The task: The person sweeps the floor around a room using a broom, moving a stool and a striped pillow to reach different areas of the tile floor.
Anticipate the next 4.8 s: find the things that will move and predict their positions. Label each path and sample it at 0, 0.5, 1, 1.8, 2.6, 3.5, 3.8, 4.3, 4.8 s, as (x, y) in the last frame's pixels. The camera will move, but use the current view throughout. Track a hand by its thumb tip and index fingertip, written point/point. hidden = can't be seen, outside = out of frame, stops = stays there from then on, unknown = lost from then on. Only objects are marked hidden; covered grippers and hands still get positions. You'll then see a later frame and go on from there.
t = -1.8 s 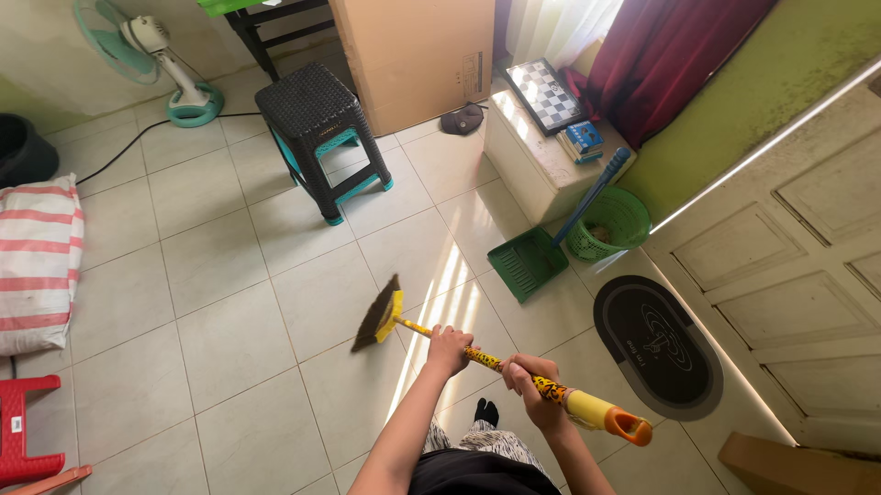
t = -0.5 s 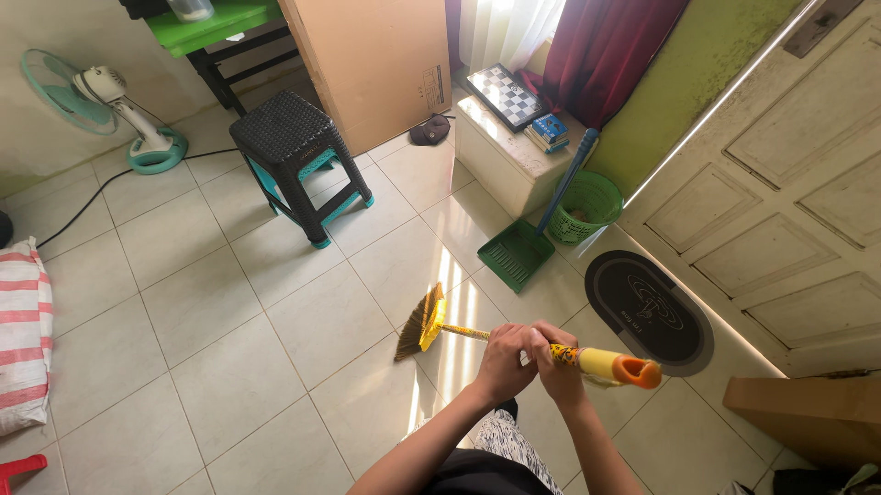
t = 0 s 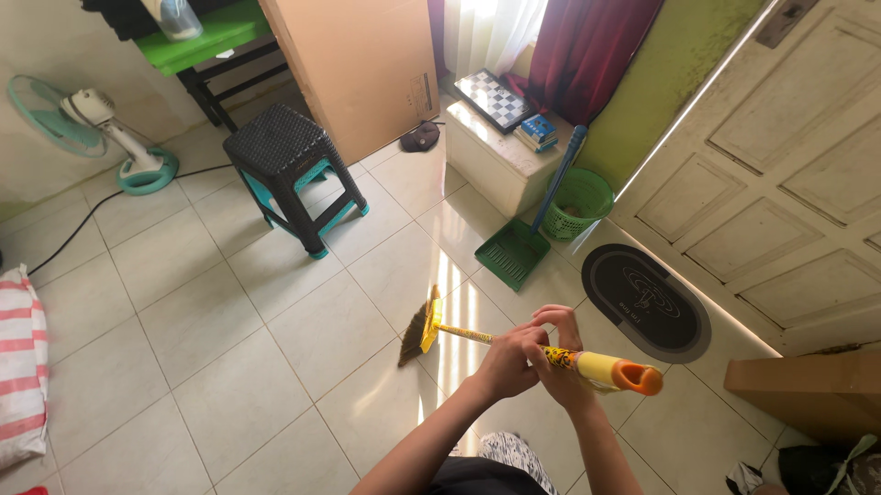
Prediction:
yellow broom with leopard-print handle: (489, 340) (492, 339) (553, 395) (579, 477) (557, 484) (468, 463) (435, 448) (427, 450) (429, 477)
left hand: (544, 359)/(539, 350) (565, 332)/(548, 333) (603, 379)/(592, 384) (583, 446)/(574, 469) (567, 470)/outside (462, 471)/(428, 493) (425, 461)/(399, 484) (386, 427)/(371, 455) (406, 472)/(372, 487)
right hand: (523, 341)/(538, 323) (513, 385)/(533, 341) (520, 413)/(522, 392) (577, 476)/(587, 473) (554, 476)/(559, 478) (473, 445)/(474, 442) (454, 430)/(456, 430) (453, 438)/(454, 440) (451, 468)/(455, 467)

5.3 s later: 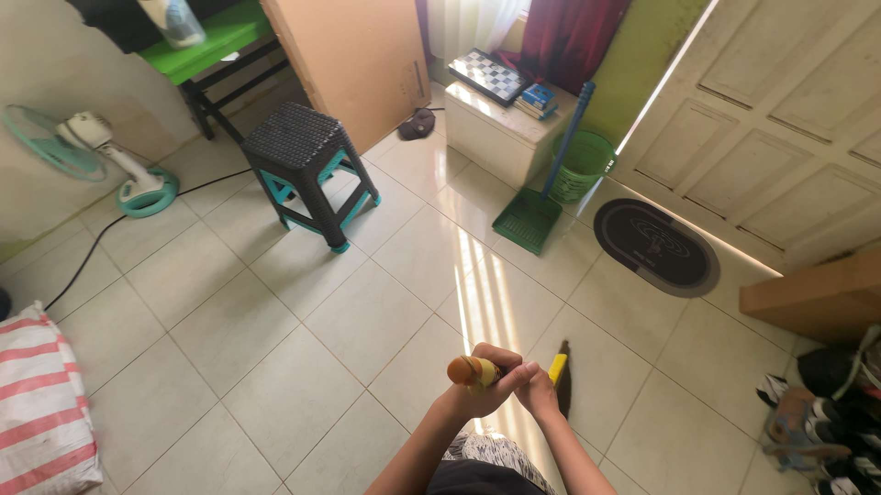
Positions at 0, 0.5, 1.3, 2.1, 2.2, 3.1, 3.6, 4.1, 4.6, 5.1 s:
yellow broom with leopard-print handle: (512, 374) (516, 361) (550, 318) (593, 296) (587, 292) (539, 259) (504, 246) (496, 260) (469, 252) (458, 238)
left hand: (535, 365)/(500, 386) (552, 369)/(513, 380) (548, 282)/(532, 310) (621, 258)/(607, 283) (625, 257)/(605, 282) (565, 233)/(550, 252) (481, 190)/(477, 212) (489, 208)/(475, 231) (475, 214)/(460, 233) (432, 185)/(422, 210)
right hand: (512, 372)/(517, 373) (505, 341)/(513, 357) (546, 318)/(550, 326) (584, 312)/(583, 312) (583, 308)/(578, 305) (522, 274)/(527, 271) (516, 266)/(515, 265) (505, 283)/(504, 283) (471, 262)/(476, 268) (473, 252)/(476, 257)

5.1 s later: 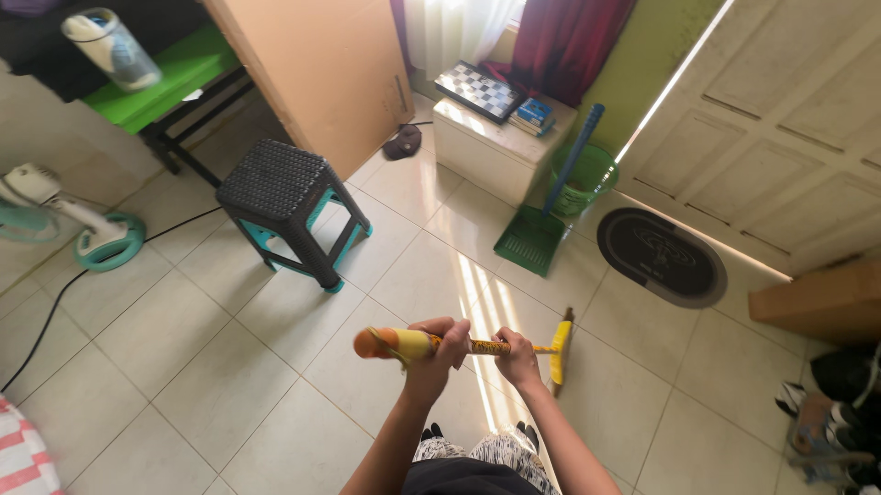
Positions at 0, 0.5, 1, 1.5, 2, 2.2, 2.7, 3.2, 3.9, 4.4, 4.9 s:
yellow broom with leopard-print handle: (486, 348) (512, 386) (495, 371) (486, 352) (537, 389) (548, 398) (538, 392) (525, 380) (556, 395) (535, 388) (509, 366)
left hand: (464, 323)/(455, 355) (507, 366)/(481, 388) (505, 374)/(471, 389) (474, 331)/(463, 362) (533, 358)/(519, 384) (556, 378)/(533, 401) (579, 400)/(546, 419) (555, 388)/(535, 411) (569, 384)/(546, 407) (572, 394)/(556, 413) (540, 366)/(523, 387)
right hand: (494, 338)/(498, 342) (522, 387)/(520, 385) (487, 361)/(493, 365) (483, 339)/(491, 348) (542, 389)/(548, 395) (548, 398)/(548, 398) (529, 386)/(533, 385) (509, 358)/(516, 363) (557, 391)/(556, 393) (532, 382)/(533, 384) (497, 359)/(498, 356)

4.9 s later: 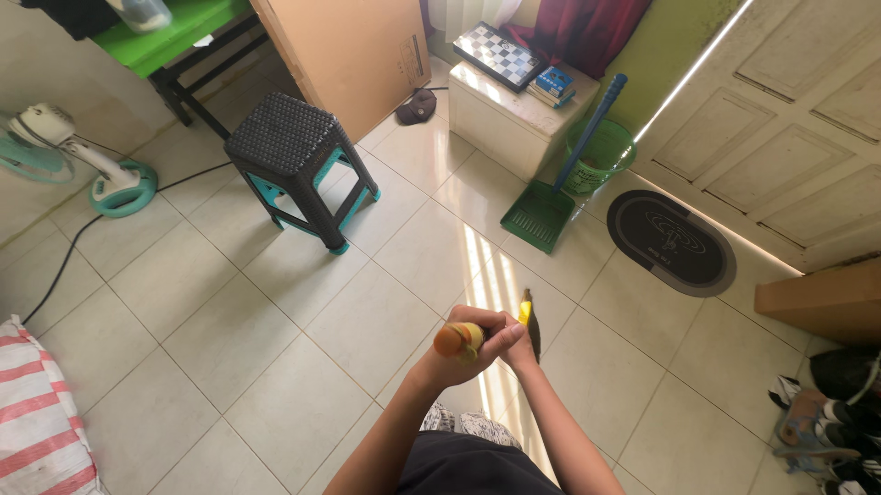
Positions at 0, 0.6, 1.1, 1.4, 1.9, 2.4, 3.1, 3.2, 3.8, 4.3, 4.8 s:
yellow broom with leopard-print handle: (496, 331) (468, 298) (502, 302) (519, 305) (539, 307) (586, 290) (624, 277) (617, 277) (535, 299) (519, 329) (512, 357)
left hand: (521, 327)/(503, 347) (489, 291)/(481, 278) (460, 296)/(469, 256) (505, 323)/(503, 284) (546, 314)/(552, 289) (589, 304)/(585, 290) (611, 289)/(596, 276) (602, 289)/(588, 279) (522, 306)/(505, 307) (506, 338)/(495, 334) (502, 360)/(488, 355)
right hand: (488, 326)/(489, 324) (465, 313)/(469, 305) (475, 281)/(485, 280) (500, 267)/(509, 288) (527, 261)/(549, 290) (597, 252)/(607, 275) (738, 229)/(749, 265) (742, 218)/(753, 256) (628, 238)/(627, 265) (582, 273)/(595, 302) (569, 315)/(584, 341)

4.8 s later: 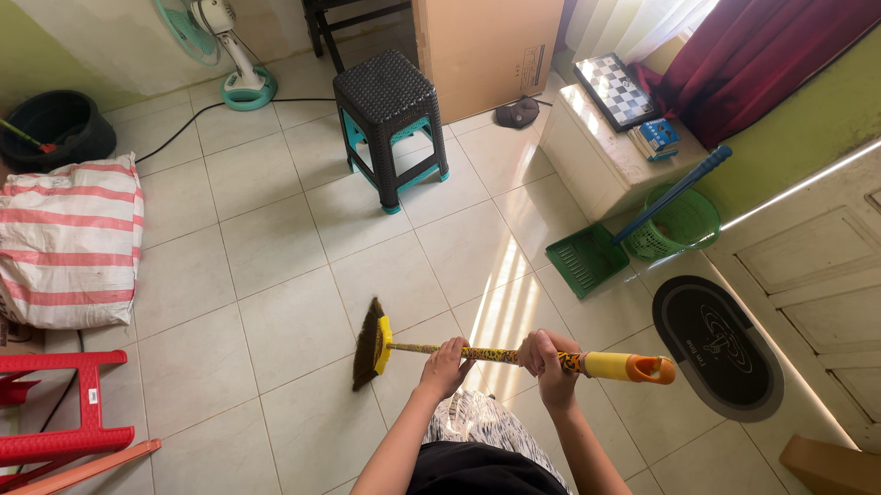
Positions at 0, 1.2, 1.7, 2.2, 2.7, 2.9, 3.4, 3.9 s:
yellow broom with leopard-print handle: (479, 353) (527, 367) (599, 358) (622, 346) (596, 310) (586, 312) (612, 332) (616, 330)
left hand: (474, 358)/(465, 348) (504, 368)/(496, 356) (573, 361)/(564, 351) (594, 349)/(588, 336) (566, 314)/(563, 303) (555, 315)/(555, 303) (591, 341)/(584, 329) (594, 334)/(584, 324)
right hand: (541, 333)/(545, 364) (589, 366)/(599, 390) (685, 356)/(695, 382) (697, 348)/(710, 377) (694, 317)/(680, 347) (657, 320)/(642, 337) (694, 324)/(695, 360) (734, 329)/(727, 366)

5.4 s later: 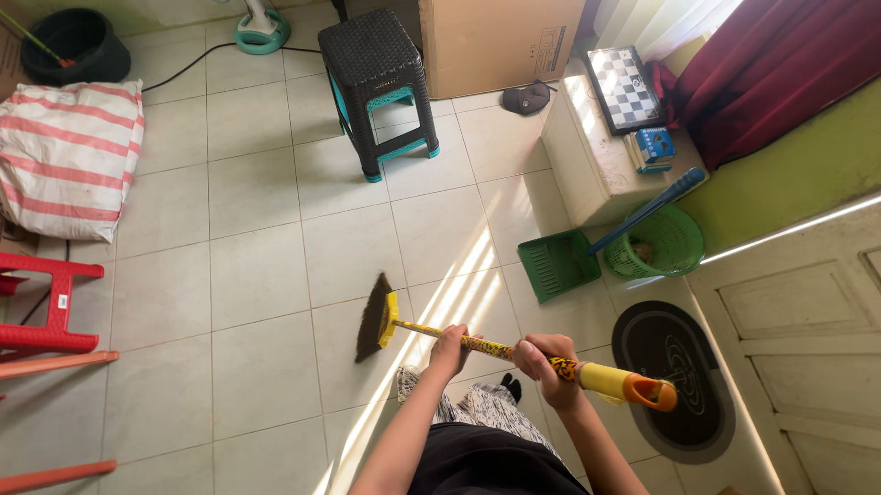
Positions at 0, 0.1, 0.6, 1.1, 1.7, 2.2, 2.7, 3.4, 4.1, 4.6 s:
yellow broom with leopard-print handle: (478, 345) (494, 345) (567, 325) (533, 330) (546, 327) (587, 321) (533, 337) (503, 363) (495, 378) (505, 366)
left hand: (481, 338)/(462, 341) (497, 337)/(478, 341) (560, 309)/(542, 322) (520, 317)/(509, 334) (534, 323)/(520, 331) (573, 306)/(554, 329) (513, 321)/(504, 341) (491, 365)/(478, 362) (484, 377)/(473, 371) (486, 368)/(478, 361)
right hand: (524, 342)/(538, 371) (545, 342)/(558, 371) (666, 329)/(675, 352) (626, 301)/(644, 326) (613, 310)/(635, 326) (703, 328)/(704, 339) (637, 327)/(643, 347) (578, 356)/(593, 378) (567, 379)/(582, 403) (579, 359)/(594, 383)

